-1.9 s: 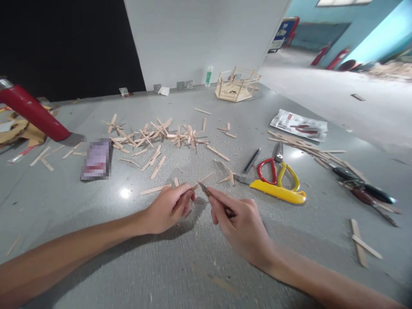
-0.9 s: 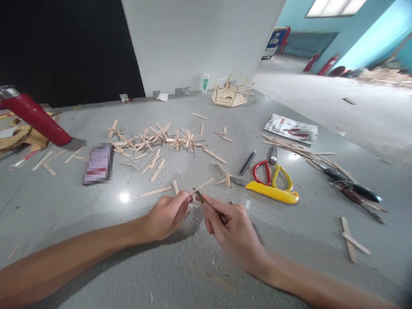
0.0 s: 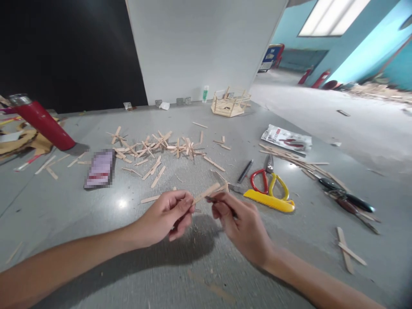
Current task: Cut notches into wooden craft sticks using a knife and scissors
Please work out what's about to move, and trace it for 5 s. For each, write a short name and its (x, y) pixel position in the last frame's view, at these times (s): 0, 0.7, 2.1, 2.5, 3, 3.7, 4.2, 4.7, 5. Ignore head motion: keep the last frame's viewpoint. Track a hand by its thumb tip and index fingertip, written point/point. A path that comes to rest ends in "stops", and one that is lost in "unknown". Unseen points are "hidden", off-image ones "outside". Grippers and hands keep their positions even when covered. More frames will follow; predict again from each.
notched wooden craft stick: (202, 195) (212, 220) (205, 213) (190, 208) (190, 212) stops
slim brass-colored craft knife: (224, 206) (232, 220) (225, 219) (228, 215) (227, 217) (227, 217) (227, 217) (228, 219) (229, 226)
left hand: (196, 196)/(190, 216) (208, 232)/(202, 238) (197, 221)/(194, 236) (185, 209)/(174, 220) (186, 214)/(175, 222) stops
right hand: (218, 199)/(208, 204) (202, 221)/(210, 216) (215, 219)/(210, 224) (216, 217)/(199, 208) (214, 218)/(199, 211) (212, 218)/(199, 214) stops

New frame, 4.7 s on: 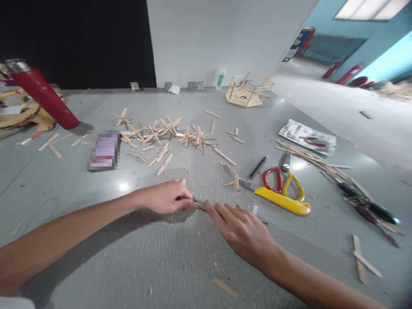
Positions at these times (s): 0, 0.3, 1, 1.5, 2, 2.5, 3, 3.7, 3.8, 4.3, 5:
notched wooden craft stick: (197, 204) (197, 204) (197, 204) (196, 204) (197, 204) (200, 180) (203, 181) (203, 182) (203, 183) (203, 184) (230, 222)
slim brass-colored craft knife: (237, 215) (238, 222) (239, 220) (238, 218) (238, 217) (224, 212) (217, 211) (219, 209) (220, 209) (247, 203) (258, 227)
left hand: (193, 205)/(182, 213) (192, 204)/(181, 211) (192, 205)/(181, 212) (193, 206)/(181, 212) (192, 205)/(180, 211) (197, 184)/(192, 196) (197, 190)/(193, 201) (198, 186)/(190, 200) (198, 188)/(191, 201) (200, 187)/(191, 203) (221, 227)/(202, 249)
right hand: (220, 212)/(206, 205) (218, 214)/(207, 205) (224, 214)/(209, 203) (221, 214)/(206, 204) (222, 215)/(206, 203) (219, 204)/(211, 192) (212, 203)/(208, 199) (211, 201)/(208, 198) (211, 199)/(208, 198) (237, 180)/(234, 176) (233, 215)/(234, 238)

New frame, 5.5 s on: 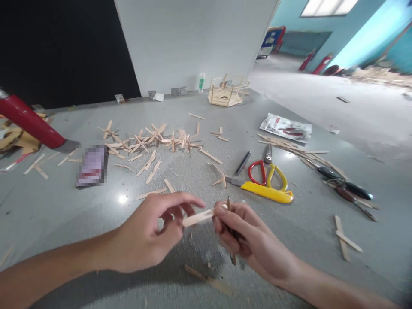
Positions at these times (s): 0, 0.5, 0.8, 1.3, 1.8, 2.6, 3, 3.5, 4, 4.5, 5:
notched wooden craft stick: (202, 217) (198, 212) (200, 213) (191, 206) (190, 196) (198, 199) (196, 198) (195, 196) (196, 198) (195, 195) (192, 203)
slim brass-colored craft knife: (231, 230) (227, 233) (227, 236) (220, 240) (223, 232) (220, 233) (221, 240) (227, 244) (218, 229) (232, 235) (215, 228)
left hand: (191, 221)/(206, 218) (193, 204)/(207, 210) (194, 205)/(209, 213) (200, 214)/(203, 224) (197, 212)/(190, 231) (191, 216)/(182, 233) (185, 212)/(183, 226) (186, 208)/(182, 223) (186, 211)/(182, 225) (185, 205)/(183, 221) (186, 211)/(178, 226)
right hand: (213, 204)/(218, 229) (208, 214)/(213, 260) (207, 219)/(212, 267) (205, 229)/(205, 260) (214, 224)/(201, 225) (206, 225)/(203, 240) (202, 214)/(201, 241) (202, 207)/(190, 223) (205, 218)/(204, 236) (205, 201)/(193, 215) (205, 217)/(202, 232)

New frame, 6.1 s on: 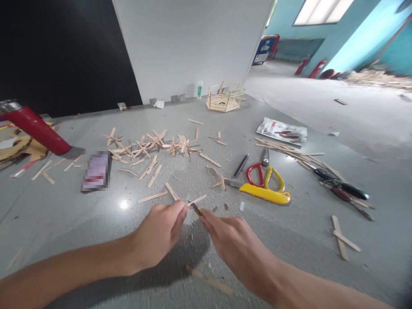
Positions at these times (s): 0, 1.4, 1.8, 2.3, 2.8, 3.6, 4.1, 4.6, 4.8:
notched wooden craft stick: (192, 203) (204, 215) (203, 223) (201, 217) (190, 211) (197, 204) (197, 204) (197, 209) (198, 213)
slim brass-colored craft knife: (214, 229) (234, 223) (234, 225) (231, 228) (224, 228) (221, 226) (221, 222) (224, 224) (227, 225)
left hand: (186, 209)/(178, 226) (188, 213)/(195, 221) (190, 220)/(200, 222) (198, 216)/(202, 216) (198, 211)/(195, 225) (196, 212)/(194, 222) (185, 206)/(188, 219) (188, 207)/(184, 222) (189, 209)/(183, 225)
right hand: (202, 220)/(197, 229) (234, 203)/(225, 213) (227, 214)/(219, 223) (221, 217)/(215, 222) (218, 221)/(211, 225) (215, 223)/(204, 218) (219, 218)/(206, 219) (213, 212)/(211, 204) (209, 217)/(206, 218)

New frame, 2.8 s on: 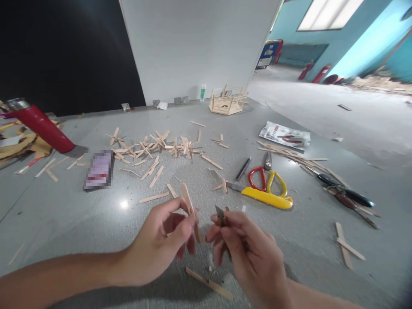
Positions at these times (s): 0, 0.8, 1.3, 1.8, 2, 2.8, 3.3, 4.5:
notched wooden craft stick: (192, 213) (199, 207) (199, 206) (199, 211) (199, 215) (200, 205) (208, 230) (209, 225)
slim brass-colored craft knife: (227, 232) (223, 230) (223, 226) (226, 227) (228, 228) (233, 223) (240, 232) (235, 227)
left hand: (201, 214)/(197, 228) (198, 214)/(196, 225) (187, 208)/(189, 221) (190, 210)/(185, 224) (191, 211)/(184, 227) (192, 202)/(185, 222) (207, 230)/(197, 244) (193, 234)/(198, 240)
right hand: (220, 224)/(213, 228) (217, 226)/(206, 221) (220, 221)/(207, 222) (214, 215)/(213, 207) (211, 220)/(207, 221) (211, 222)/(211, 222) (216, 218)/(216, 234) (209, 207)/(213, 225)

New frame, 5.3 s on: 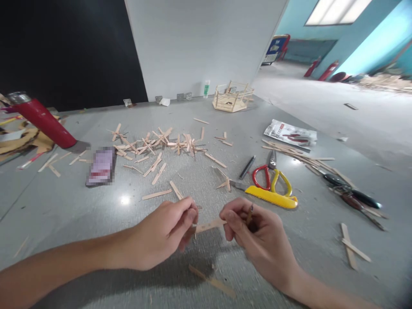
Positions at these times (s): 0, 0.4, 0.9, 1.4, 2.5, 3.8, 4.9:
notched wooden craft stick: (209, 226) (210, 213) (207, 214) (208, 216) (203, 212) (208, 216) (184, 188)
slim brass-colored craft knife: (248, 220) (250, 218) (238, 222) (237, 227) (229, 230) (219, 234) (232, 201)
left hand: (202, 210)/(194, 231) (205, 213)/(205, 235) (201, 212)/(189, 236) (195, 214)/(193, 224) (209, 221)/(215, 209) (208, 240)/(219, 216) (186, 192)/(188, 202)
right hand: (221, 207)/(224, 226) (242, 213)/(232, 198) (222, 217)/(210, 208) (217, 221)/(207, 219) (214, 218)/(206, 212) (218, 226)/(212, 226) (217, 202)/(220, 204)

